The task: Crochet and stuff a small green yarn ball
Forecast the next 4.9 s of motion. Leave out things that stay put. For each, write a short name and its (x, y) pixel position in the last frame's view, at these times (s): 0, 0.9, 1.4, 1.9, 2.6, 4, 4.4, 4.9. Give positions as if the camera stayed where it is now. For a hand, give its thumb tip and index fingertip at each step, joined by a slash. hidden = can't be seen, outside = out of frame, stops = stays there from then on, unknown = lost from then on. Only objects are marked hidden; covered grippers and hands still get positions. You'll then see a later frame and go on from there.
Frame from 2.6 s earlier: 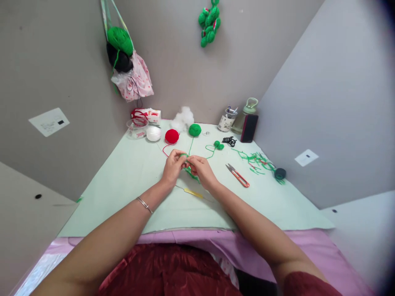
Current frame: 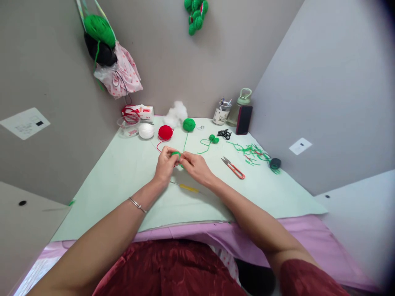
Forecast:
small green crocheted ball: (177, 155) (178, 155) (180, 154) (176, 149) (166, 145) (178, 154) (176, 151) (168, 146)
yellow-handled crochet hook: (188, 188) (188, 188) (188, 188) (188, 188) (180, 180) (188, 169) (189, 174) (191, 179)
left hand: (181, 154)/(176, 153) (178, 148)/(178, 150) (181, 154)/(180, 151) (176, 147)/(174, 145) (171, 146)/(168, 142) (182, 154)/(180, 153) (178, 154)/(179, 149) (171, 146)/(168, 142)
right hand: (181, 161)/(183, 166) (180, 162)/(180, 167) (179, 162)/(180, 167) (179, 160)/(175, 160) (184, 184)/(181, 184) (180, 160)/(183, 166) (178, 159)/(181, 165) (178, 181)/(180, 182)

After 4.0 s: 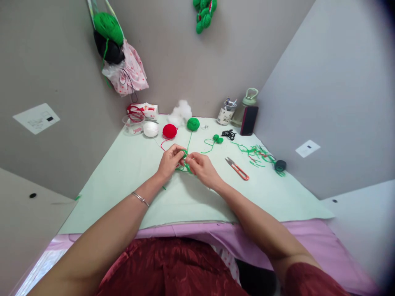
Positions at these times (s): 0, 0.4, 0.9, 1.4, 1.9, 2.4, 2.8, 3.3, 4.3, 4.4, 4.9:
small green crocheted ball: (183, 153) (181, 150) (173, 145) (181, 150) (185, 153) (183, 152) stops
yellow-handled crochet hook: (193, 169) (194, 173) (196, 178) (198, 184) stops
left hand: (186, 153)/(185, 152) (183, 153)/(184, 148) (176, 144)/(173, 141) (186, 150)/(181, 146) (189, 155)/(186, 151) (186, 152)/(182, 149) (187, 154)/(183, 150) (187, 151)/(187, 150) (189, 152)/(188, 145) (190, 154)/(190, 146) (188, 152)/(185, 147)
right hand: (185, 159)/(188, 165) (183, 158)/(185, 164) (182, 179)/(184, 181) (194, 148)/(195, 157) (189, 156)/(190, 164) (185, 157)/(185, 165) (182, 162)/(182, 169) (182, 162)/(184, 168) (188, 151)/(193, 155) (187, 152)/(193, 156) (187, 156)/(191, 159)

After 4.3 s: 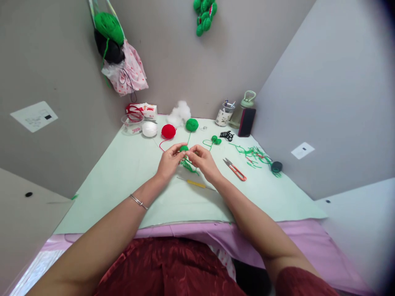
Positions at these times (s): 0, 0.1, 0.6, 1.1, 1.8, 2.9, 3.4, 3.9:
small green crocheted ball: (184, 150) (185, 150) (182, 151) (179, 153) (171, 154) (165, 151) stops
loose green yarn strand: (188, 165) (189, 166) (189, 166) (192, 161) (196, 154) (217, 153) (224, 156) (216, 157)
left hand: (188, 152)/(187, 145) (189, 154)/(189, 146) (186, 152)/(183, 147) (183, 149)/(182, 150) (178, 145)/(177, 149) (168, 139)/(170, 140) stops
right hand: (186, 151)/(191, 155) (186, 152)/(192, 157) (185, 156)/(190, 159) (181, 161)/(184, 165) (210, 142)/(207, 148) (254, 128)/(253, 131) (260, 129)/(257, 133) (224, 141)/(228, 141)

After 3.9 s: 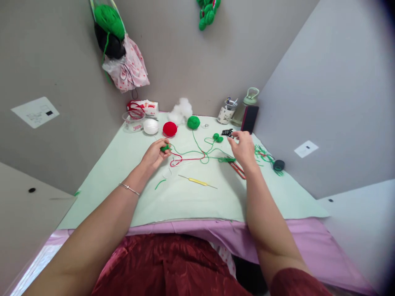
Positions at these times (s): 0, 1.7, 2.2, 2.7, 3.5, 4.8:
small green crocheted ball: (165, 148) hidden hidden hidden (185, 137) hidden
yellow-handled crochet hook: (198, 182) (213, 133) (219, 132) (223, 127) (215, 124) (205, 136)
loose green yarn strand: (217, 155) (194, 147) hidden hidden (196, 137) (183, 140)
left hand: (168, 135)/(171, 137) (172, 158)/(171, 159) unknown
right hand: (226, 138)/(230, 138) (208, 138)/(209, 141) (219, 133)/(215, 141) (225, 125)/(218, 135) (209, 126)/(208, 129) (198, 136)/(194, 129)

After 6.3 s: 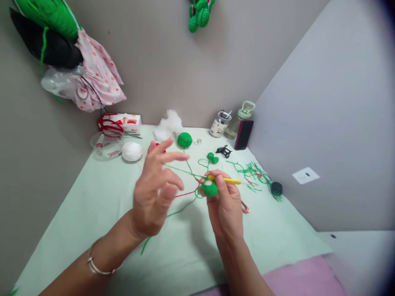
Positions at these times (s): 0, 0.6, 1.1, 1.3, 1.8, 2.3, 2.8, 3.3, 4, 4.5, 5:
small green crocheted ball: (209, 188) (199, 176) (197, 181) (201, 184) (199, 180) (200, 182) (200, 185) (200, 186) (199, 188) (198, 186) (196, 185)
yellow-handled crochet hook: (225, 180) (219, 176) (222, 182) (225, 184) (228, 188) (230, 178) (230, 183) (228, 181) (234, 174) (239, 177) (239, 180)
loose green yarn strand: (188, 173) (188, 172) (191, 168) (193, 168) (192, 166) (194, 168) (194, 168) (195, 171) stops
left hand: (170, 174)/(187, 188) (199, 187)/(200, 161) (198, 188)/(196, 159) (202, 189)/(197, 160) (202, 185)/(192, 152) (202, 186)/(193, 156) (200, 190)/(193, 154) (200, 192)/(196, 155) (196, 194)/(200, 158) (193, 194)/(203, 158) (191, 192)/(204, 158)
right hand: (218, 173)/(211, 174) (207, 167)/(201, 167) (207, 174)/(202, 172) (209, 175)/(204, 173) (211, 179)/(207, 172) (218, 176)/(214, 172) (213, 180)/(210, 175) (215, 178)/(210, 178) (226, 175)/(218, 180) (225, 180)/(217, 184) (222, 182)/(212, 186)

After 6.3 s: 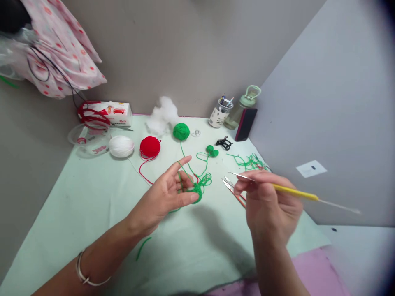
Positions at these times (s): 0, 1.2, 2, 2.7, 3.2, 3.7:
yellow-handled crochet hook: (291, 192) (254, 192) (255, 192) (249, 199) (253, 186) (223, 235)
left hand: (202, 191)/(189, 156) (202, 185)/(199, 186) (201, 184)/(200, 185) (205, 198)/(203, 168) (207, 199)/(204, 171) (205, 189)/(198, 169)
right hand: (254, 184)/(249, 181) (228, 187)/(221, 186) (229, 188)/(222, 186) (222, 192)/(216, 189) (231, 187)/(222, 191) (210, 198)/(199, 197)

